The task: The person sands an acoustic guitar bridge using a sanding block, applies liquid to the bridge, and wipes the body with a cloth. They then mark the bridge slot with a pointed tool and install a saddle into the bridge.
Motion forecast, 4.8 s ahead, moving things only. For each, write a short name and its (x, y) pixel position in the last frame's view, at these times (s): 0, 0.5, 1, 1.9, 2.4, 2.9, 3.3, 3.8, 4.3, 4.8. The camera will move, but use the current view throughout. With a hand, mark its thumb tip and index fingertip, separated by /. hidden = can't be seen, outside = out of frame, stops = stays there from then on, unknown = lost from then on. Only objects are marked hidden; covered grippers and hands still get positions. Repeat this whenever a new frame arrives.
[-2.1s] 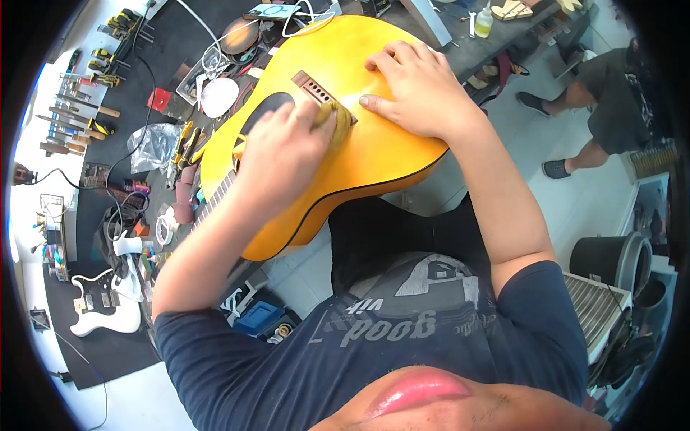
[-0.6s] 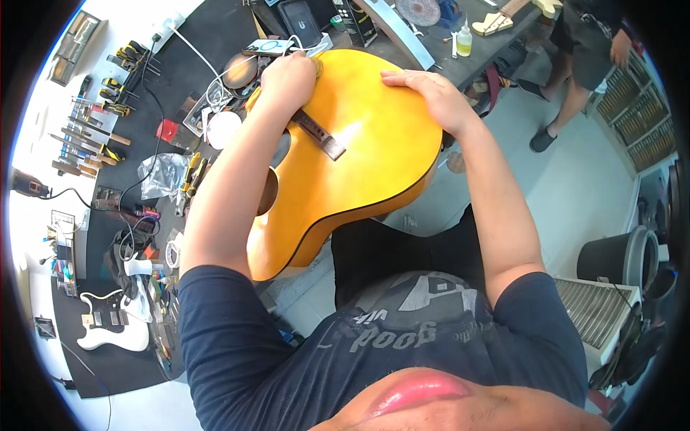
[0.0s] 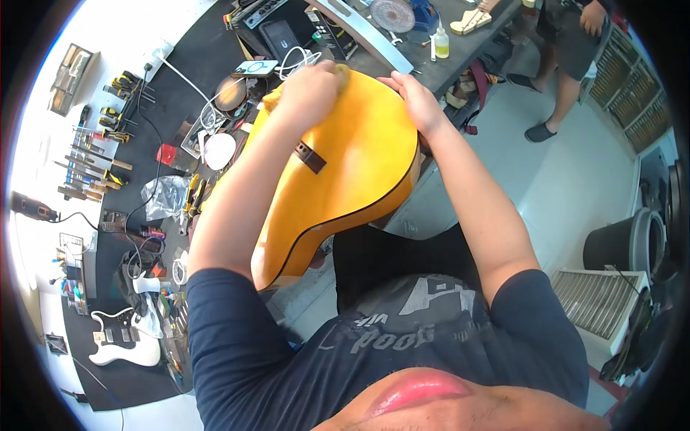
yellow cloth: (337, 78) (367, 83) (292, 220) (250, 302) (331, 257) (342, 142) (288, 207) (186, 174) (180, 193) (180, 193)
left hand: (329, 87)/(332, 83) (351, 105)/(366, 90) (270, 234)/(291, 215) (232, 327)/(219, 304) (262, 292)/(240, 292) (295, 306)/(261, 271) (294, 301)/(229, 272) (175, 191)/(161, 196) (178, 278)/(169, 267) (235, 301)/(226, 294)
right hand: (396, 72)/(376, 79) (393, 71)/(366, 85) (384, 79)/(376, 89) (367, 79)/(363, 62) (305, 219)/(296, 193) (324, 135)/(317, 107) (271, 270)/(258, 227) outside unknown

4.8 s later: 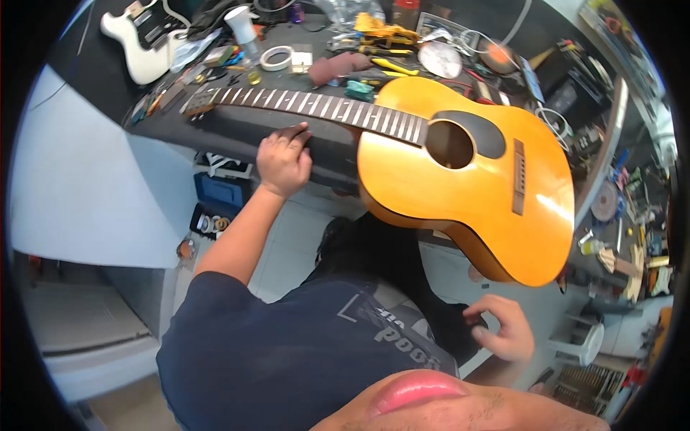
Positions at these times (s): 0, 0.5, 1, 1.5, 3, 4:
left hand: (306, 151)/(309, 135) (296, 147)/(293, 138) (189, 129)/(183, 128) (195, 114)/(194, 119) (204, 119)/(200, 121) (203, 121)/(196, 123)
right hand: (474, 329)/(469, 317) (445, 303)/(447, 302) (445, 299)/(445, 297) stops

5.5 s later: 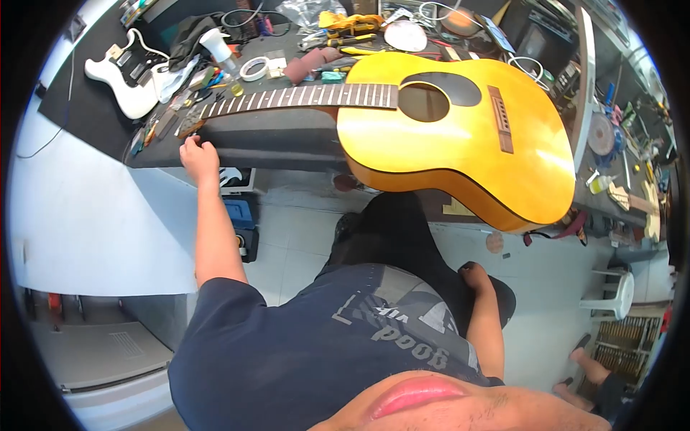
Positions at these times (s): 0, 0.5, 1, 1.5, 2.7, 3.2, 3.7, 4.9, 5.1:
white guitar saddle: hidden hidden hidden hidden (480, 89) (502, 113) (502, 116) stops
left hand: (201, 142)/(198, 140) (245, 69)/(246, 66) (272, 74)/(267, 66) (293, 61)/(296, 59) (462, 84)/(468, 77) (493, 97)/(500, 98) (492, 91)/(505, 98) (479, 109)/(502, 117) (478, 110)/(502, 117)
right hand: (460, 271)/(462, 270) (461, 272)/(463, 270) (463, 272)/(465, 271) (463, 269)/(465, 269) (560, 240)/(558, 235) (521, 279)/(519, 278) (493, 287)/(494, 286) (490, 283)/(491, 283) (488, 284)/(490, 284)

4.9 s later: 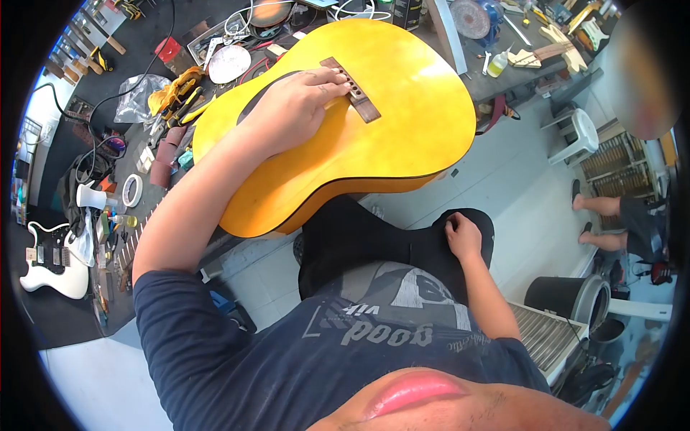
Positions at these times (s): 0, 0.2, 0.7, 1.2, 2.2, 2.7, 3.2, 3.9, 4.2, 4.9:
white guitar saddle: (347, 91) (346, 92) (332, 90) (322, 88) (331, 84) (337, 84) (342, 85) stops
left hand: (316, 99)/(345, 88) (316, 101)/(345, 87) (254, 104)/(263, 81) (259, 147)/(262, 138) (259, 143)/(264, 133) (257, 143)/(262, 135) (256, 144)/(263, 135) (261, 150)/(263, 139) (231, 140)/(232, 126) (115, 231)/(117, 224)
right hand: (449, 223)/(451, 221) (449, 224)/(451, 222) (496, 185)/(493, 185) (351, 94)/(334, 68) (344, 91)/(329, 72) (347, 96)/(332, 73) (346, 78)/(331, 63) (353, 70)/(346, 62) stops

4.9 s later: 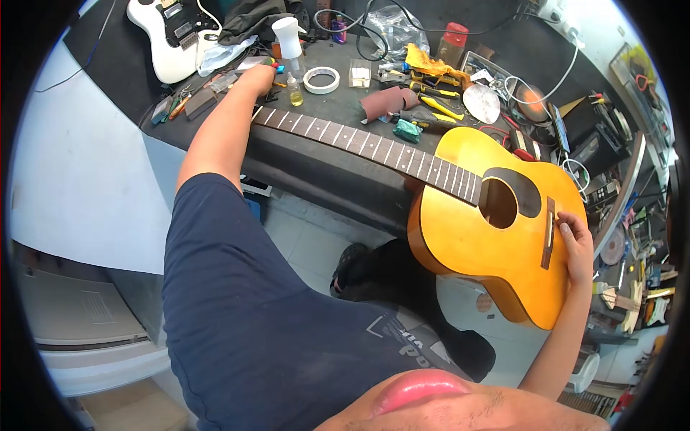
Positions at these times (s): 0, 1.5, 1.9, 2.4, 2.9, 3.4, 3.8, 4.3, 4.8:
thin pointed metal tool: hidden (569, 253) (578, 242) (563, 233) (563, 228) (561, 227) stops
left hand: (264, 83)/(270, 80) (572, 244)/(574, 237) (563, 201)/(563, 185) (552, 198)/(552, 184) (554, 200)/(553, 185) (557, 196)/(556, 180) (557, 196)/(557, 179) (544, 220)/(548, 206) (540, 239)/(549, 212)
right hand: (562, 226)/(559, 217) (581, 260)/(591, 249) (579, 251)/(581, 241) (566, 238)/(565, 231) (564, 230)/(562, 223) (560, 230)/(560, 221) (561, 229)/(562, 221) (559, 228)/(559, 220) (567, 234)/(564, 227)

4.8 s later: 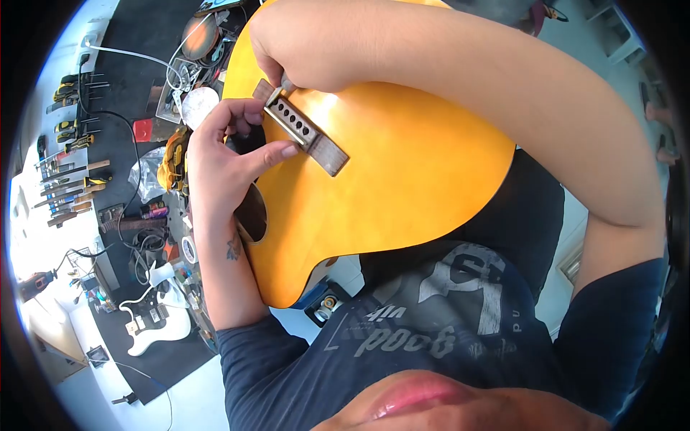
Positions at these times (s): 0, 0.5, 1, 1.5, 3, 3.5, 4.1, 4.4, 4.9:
thin pointed metal tool: (279, 91) (278, 91) (279, 91) (288, 96) (328, 131) (328, 128) (325, 123) (324, 122) (307, 108)
right hand: (309, 66)/(299, 66) (314, 75)/(312, 67) (304, 71)/(296, 67) (320, 73)/(312, 77) (351, 106)/(349, 108) (360, 104)/(358, 116) (356, 95)/(347, 110) (359, 93)/(341, 111) (334, 85)/(327, 97)

